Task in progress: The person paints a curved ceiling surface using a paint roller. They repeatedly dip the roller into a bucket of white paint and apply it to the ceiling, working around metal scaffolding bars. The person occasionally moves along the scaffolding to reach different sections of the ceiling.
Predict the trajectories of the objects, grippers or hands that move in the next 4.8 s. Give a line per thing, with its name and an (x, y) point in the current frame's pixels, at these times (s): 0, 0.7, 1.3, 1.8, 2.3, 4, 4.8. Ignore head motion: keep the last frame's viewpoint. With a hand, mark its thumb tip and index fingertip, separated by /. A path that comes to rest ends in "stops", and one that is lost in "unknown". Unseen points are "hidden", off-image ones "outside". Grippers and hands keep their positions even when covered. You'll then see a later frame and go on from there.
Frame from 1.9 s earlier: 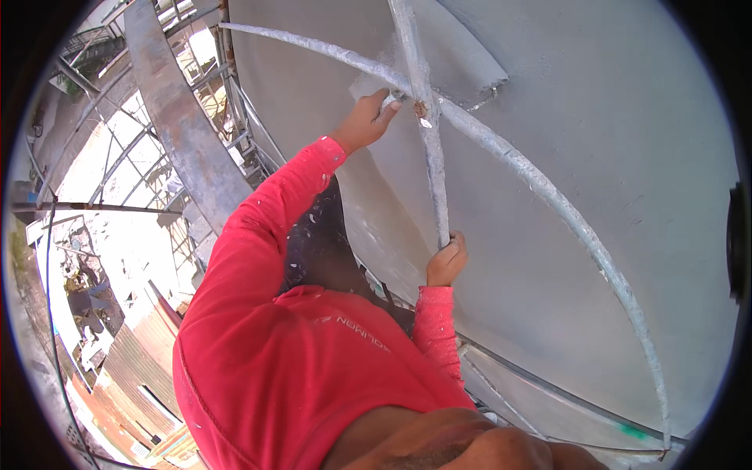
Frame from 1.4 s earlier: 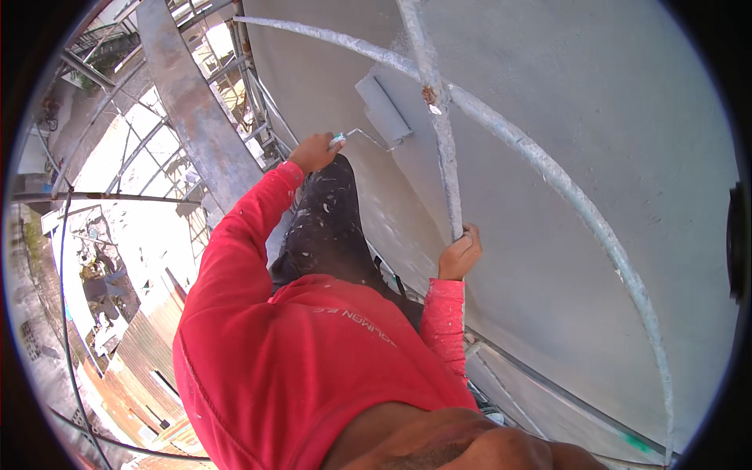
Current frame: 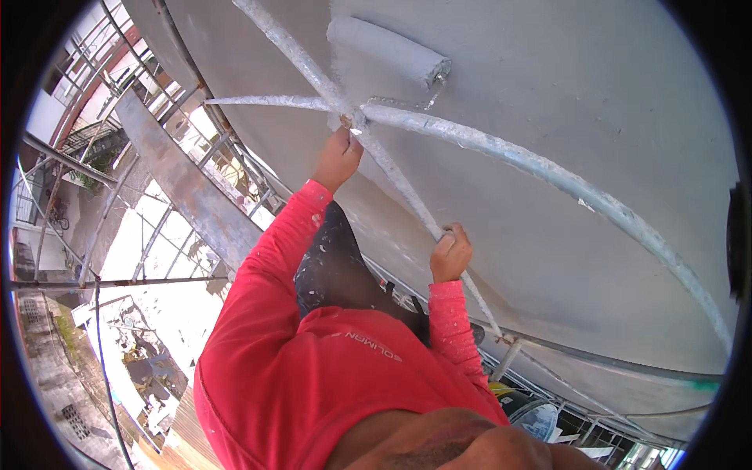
paint roller with green handle: (395, 56) (369, 145) (356, 171) (377, 107) (417, 9) (410, 145) (245, 201)
left hand: (359, 135)/(354, 136) (337, 184)/(325, 183) (337, 191)/(320, 202) (335, 167)/(329, 175) (389, 89)/(391, 98) (374, 204)/(362, 203) (278, 268)/(269, 268)

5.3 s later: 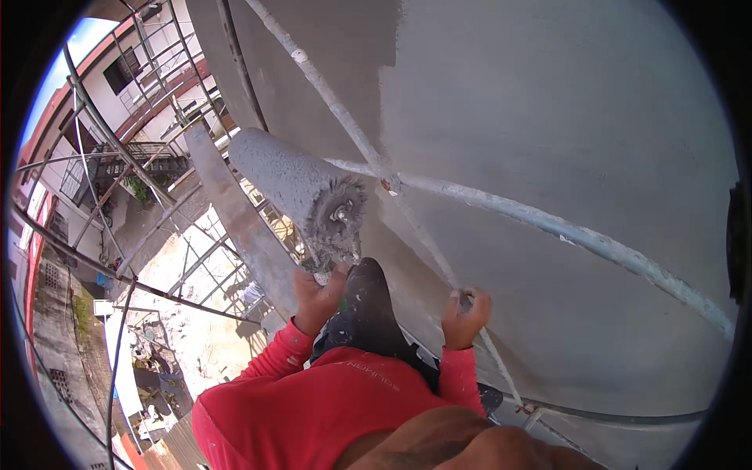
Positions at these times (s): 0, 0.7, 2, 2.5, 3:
paint roller with green handle: (308, 200) (573, 290) outside outside outside
left hand: (341, 266)/(340, 274) (481, 342)/(475, 307) (517, 205)/(482, 188) (509, 204)/(479, 185) (514, 214)/(498, 207)
right hand: (454, 296)/(464, 290) (425, 321)/(435, 306) outside outside (662, 296)/(692, 291)

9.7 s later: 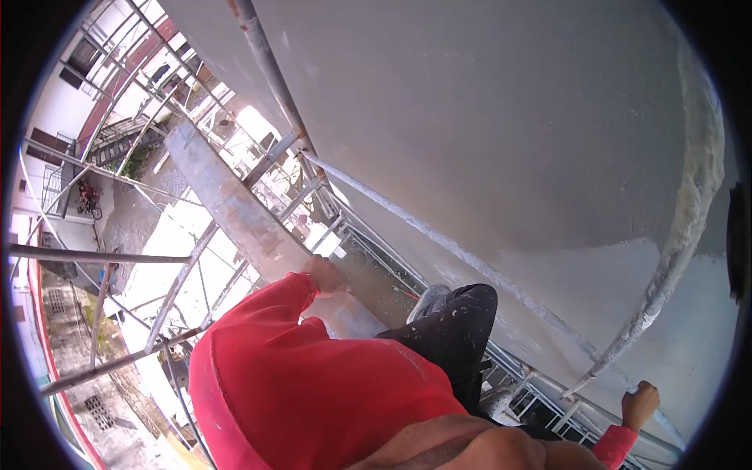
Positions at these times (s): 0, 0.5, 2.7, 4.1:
right hand: (637, 395)/(638, 395) (638, 395)/(640, 399) (621, 413)/(624, 413) outside

